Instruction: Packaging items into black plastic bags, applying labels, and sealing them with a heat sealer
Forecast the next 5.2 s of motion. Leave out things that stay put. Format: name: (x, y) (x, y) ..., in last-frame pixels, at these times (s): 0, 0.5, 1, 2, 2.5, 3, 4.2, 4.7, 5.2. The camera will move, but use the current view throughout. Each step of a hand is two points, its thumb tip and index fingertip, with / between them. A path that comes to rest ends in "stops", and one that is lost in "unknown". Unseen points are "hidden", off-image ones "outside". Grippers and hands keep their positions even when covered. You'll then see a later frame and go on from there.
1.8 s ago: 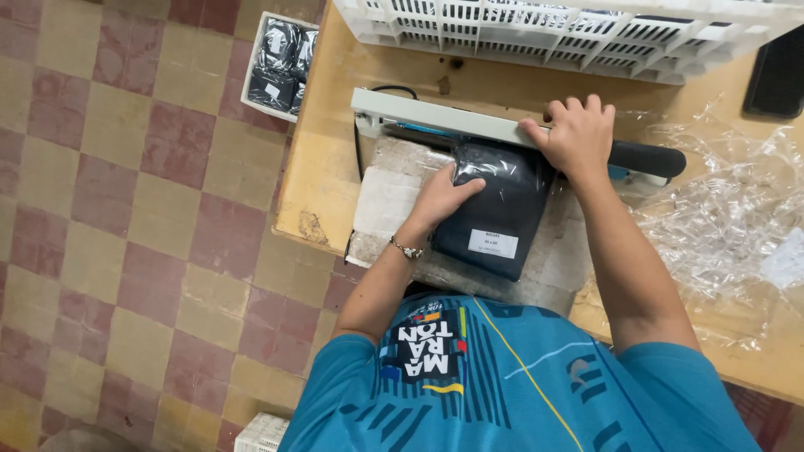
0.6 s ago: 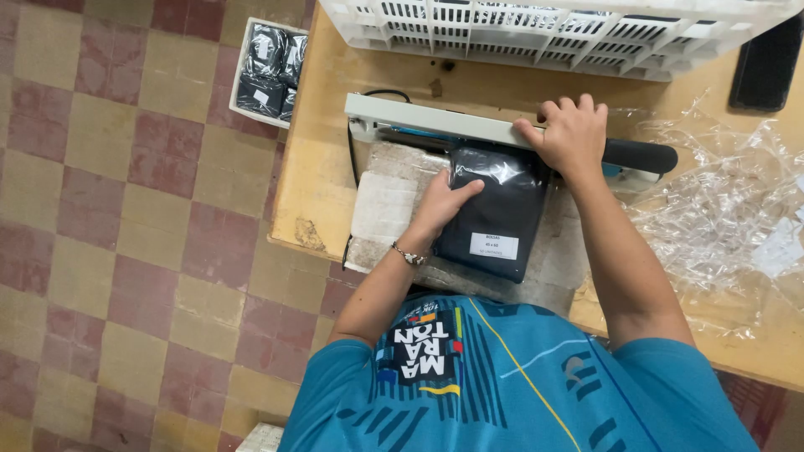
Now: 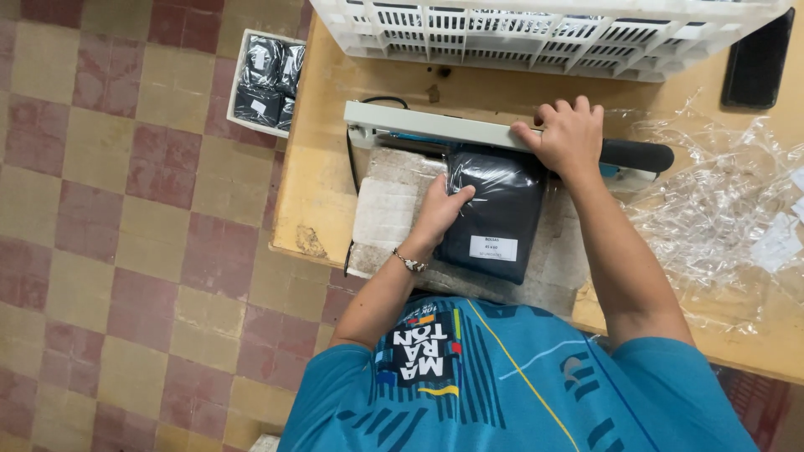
heat sealer lever with black grip: (507, 134) (509, 133) (538, 131) stops
black item in plastic bag: (491, 213) (522, 240) (510, 254) (617, 426) (656, 430) hidden hidden hidden hidden
black item in plastic bag: hidden hidden hidden hidden hidden outside outside outside (466, 260)
small white paper label: hidden hidden hidden hidden hidden hidden outside (803, 256) (677, 256)
left hand: (478, 186)/(465, 186) (510, 231)/(501, 212) (475, 269)/(473, 241) (605, 344)/(624, 329) (570, 307)/(578, 294) (512, 222)/(517, 221) outside outside (439, 238)/(449, 207)
right hand: (512, 126)/(542, 124) (515, 125)/(543, 122) (621, 223)/(568, 173) (623, 432)/(629, 440) (688, 392)/(675, 405) outside (800, 263)/outside outside (737, 270)/(782, 269)

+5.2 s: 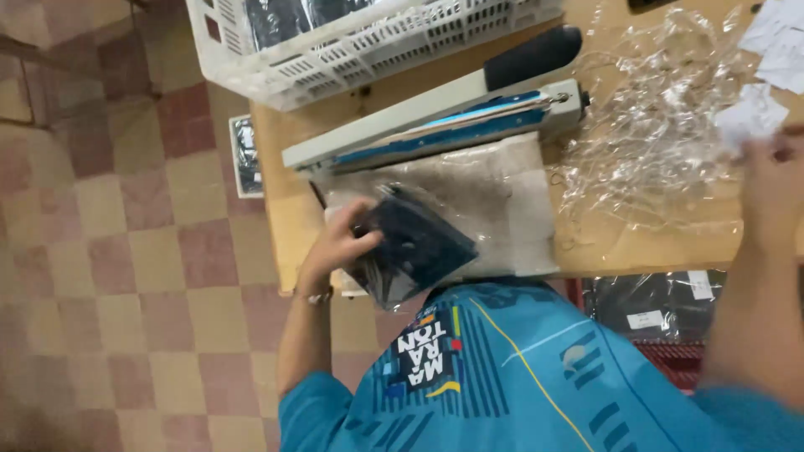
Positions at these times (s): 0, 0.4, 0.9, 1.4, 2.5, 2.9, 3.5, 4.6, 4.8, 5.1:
black item in plastic bag: (404, 246) (424, 258) (417, 268) (418, 276) (415, 265) (417, 260) (432, 289) (433, 245) (434, 233) (432, 224)
small white paper label: (646, 166) (509, 211) (512, 220) (439, 274) (435, 276) (432, 279) (455, 284) (450, 227) (452, 218) (449, 205)
left hand: (377, 235)/(376, 204) (449, 205)/(437, 197) (474, 217)/(479, 216) (480, 225)/(479, 223) (447, 185)/(439, 185) (450, 196)/(445, 193) (386, 269)/(398, 272) (355, 189)/(355, 192) (360, 179)/(358, 183) (360, 169)/(355, 173)
right hand: (706, 157)/(747, 138) (523, 218)/(527, 202) (526, 223)/(530, 213) (453, 240)/(452, 232) (396, 200)/(393, 201) (585, 157)/(572, 175) (655, 166)/(656, 148) (455, 163)/(451, 167) (461, 151)/(459, 148) (465, 136)/(461, 129)

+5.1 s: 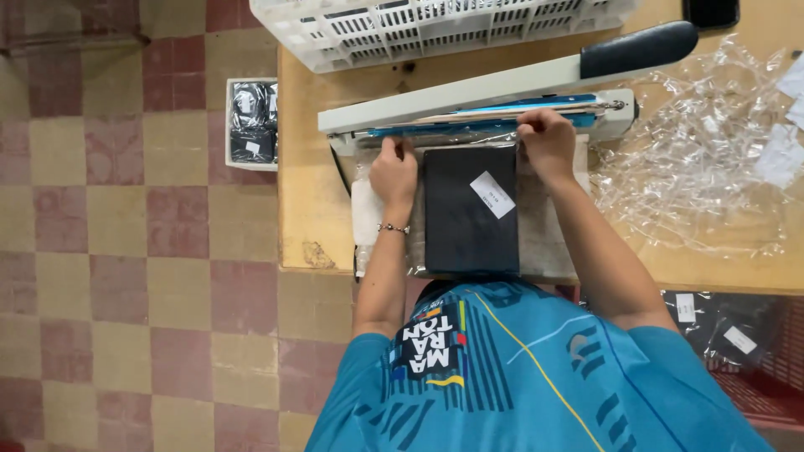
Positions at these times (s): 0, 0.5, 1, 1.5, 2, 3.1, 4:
heat sealer lever with black grip: (509, 83) (509, 83) (509, 83) (509, 83) (509, 83) (484, 113) (469, 119)
black item in plastic bag: (470, 211) (470, 197) stops
small white paper label: (492, 195) (490, 181) (491, 176) (496, 174) (501, 172) (498, 172) (489, 175)
left hand: (407, 143)/(400, 147) (402, 141)/(393, 143) (402, 139)/(394, 148) (510, 181)/(487, 132) (512, 180)/(489, 132) (507, 183)/(486, 138) (418, 207)/(416, 208)
right hand: (521, 127)/(518, 120) (528, 115)/(534, 114) (523, 116)/(529, 124) (529, 109)/(532, 122) (497, 131)/(503, 130) (473, 95)/(498, 96) (463, 106)/(491, 96)

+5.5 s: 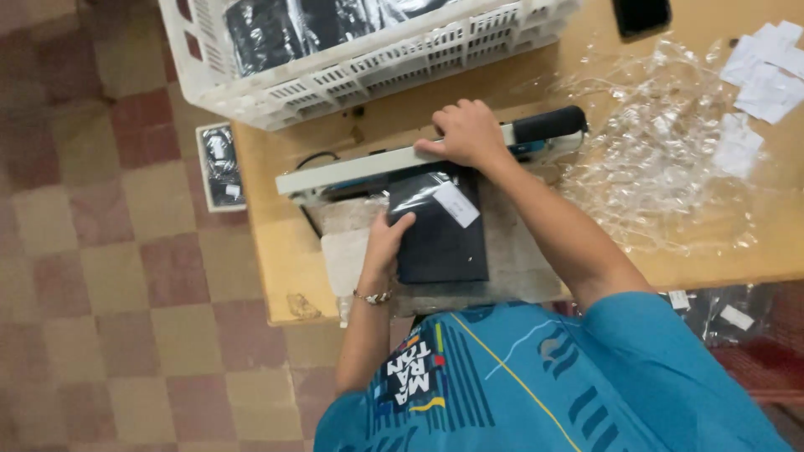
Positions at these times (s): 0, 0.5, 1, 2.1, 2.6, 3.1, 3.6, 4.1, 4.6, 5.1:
heat sealer lever with black grip: (433, 152) (438, 148) (438, 148) (437, 146) (447, 139) (437, 128) stops
black item in plastic bag: (438, 229) (442, 229) (442, 229) (441, 231) (428, 243) (535, 288) (662, 378) (629, 368) hidden hidden
small white paper label: (456, 203) (460, 203) (460, 203) (457, 211) (457, 245) (579, 318) (672, 373) (640, 369) hidden hidden
left hand: (423, 210)/(411, 201) (428, 208)/(417, 204) (428, 204)/(417, 205) (422, 222)/(412, 216) (413, 276)/(394, 259) (492, 260)/(492, 251) (594, 291)/(588, 295) (567, 290)/(562, 292) (470, 271)/(471, 281) (334, 1)/(322, 8)
right hand: (415, 146)/(445, 132) (417, 145)/(446, 133) (418, 143)/(447, 132) (415, 143)/(445, 131) (463, 150)/(438, 144) (595, 338)/(610, 322) (676, 390)/(684, 400) (637, 414)/(642, 425) (669, 332)/(668, 337) (664, 254)/(662, 259)

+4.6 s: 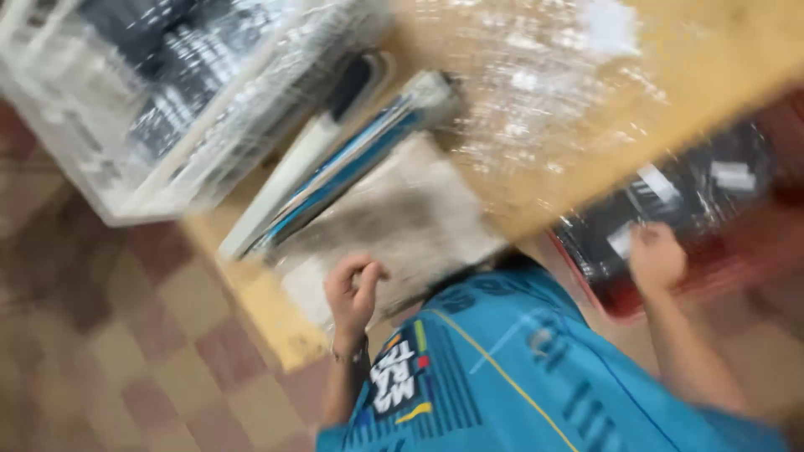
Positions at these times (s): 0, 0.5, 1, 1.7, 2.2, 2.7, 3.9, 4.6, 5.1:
black item in plastic bag: hidden (169, 85) (181, 80) (253, 214) (318, 258) (376, 264) (388, 248) (368, 246) (381, 265)
small white paper label: hidden hidden hidden hidden hidden hidden outside (499, 82) (384, 221)
left hand: (371, 260)/(377, 269) (189, 91)/(183, 101) (209, 40)/(177, 46) (220, 257)/(207, 246) (339, 297)/(297, 291) (329, 242)/(316, 234) (307, 212)/(319, 233) (424, 210)/(389, 189) (366, 242)/(356, 232)
right hand: (641, 226)/(646, 230) (569, 162)/(571, 167) (516, 185)/(527, 172) (299, 205)/(289, 154) (344, 268)/(338, 208) (381, 235)/(372, 212) outside (541, 77)/(546, 77) (394, 209)/(402, 217)

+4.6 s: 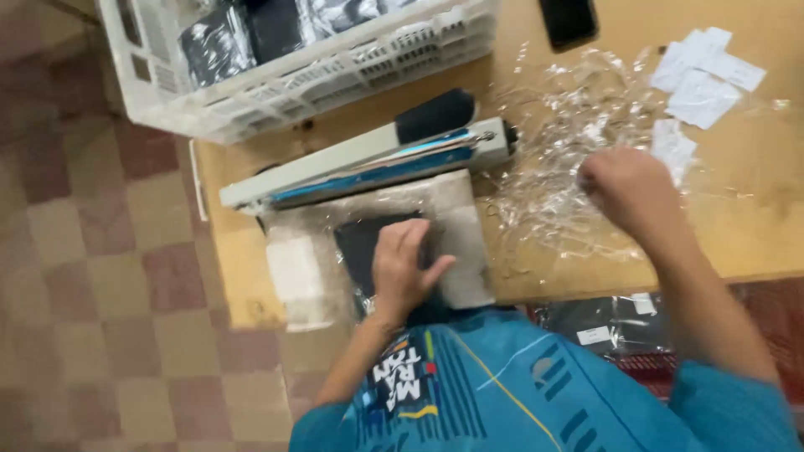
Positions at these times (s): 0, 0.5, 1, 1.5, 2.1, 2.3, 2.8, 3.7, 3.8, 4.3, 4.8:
black item in plastic bag: (383, 266) (383, 284) (374, 286) (391, 274) (400, 265) (385, 250) (374, 239) stops
small white paper label: (560, 163) (404, 245) (381, 200) (393, 254) (405, 245) (388, 229) (377, 219) stops
left hand: (449, 256)/(426, 223) (379, 257)/(373, 242) (351, 225)/(352, 227) (357, 218)/(350, 209) (333, 215)/(332, 213) (316, 207)/(313, 205) (305, 193)/(299, 207) (421, 233)/(389, 184) (422, 235)/(390, 182) (339, 213)/(321, 209) (326, 197)/(321, 189)
right hand: (601, 180)/(607, 183) (419, 239)/(423, 249) (390, 190)/(386, 186) (389, 200)/(412, 211) (429, 188)/(430, 183) (423, 173)/(422, 169) (421, 157)/(422, 151) (427, 150)/(432, 151) (416, 160)/(419, 161) (409, 181)/(420, 183) (409, 182)/(409, 166)

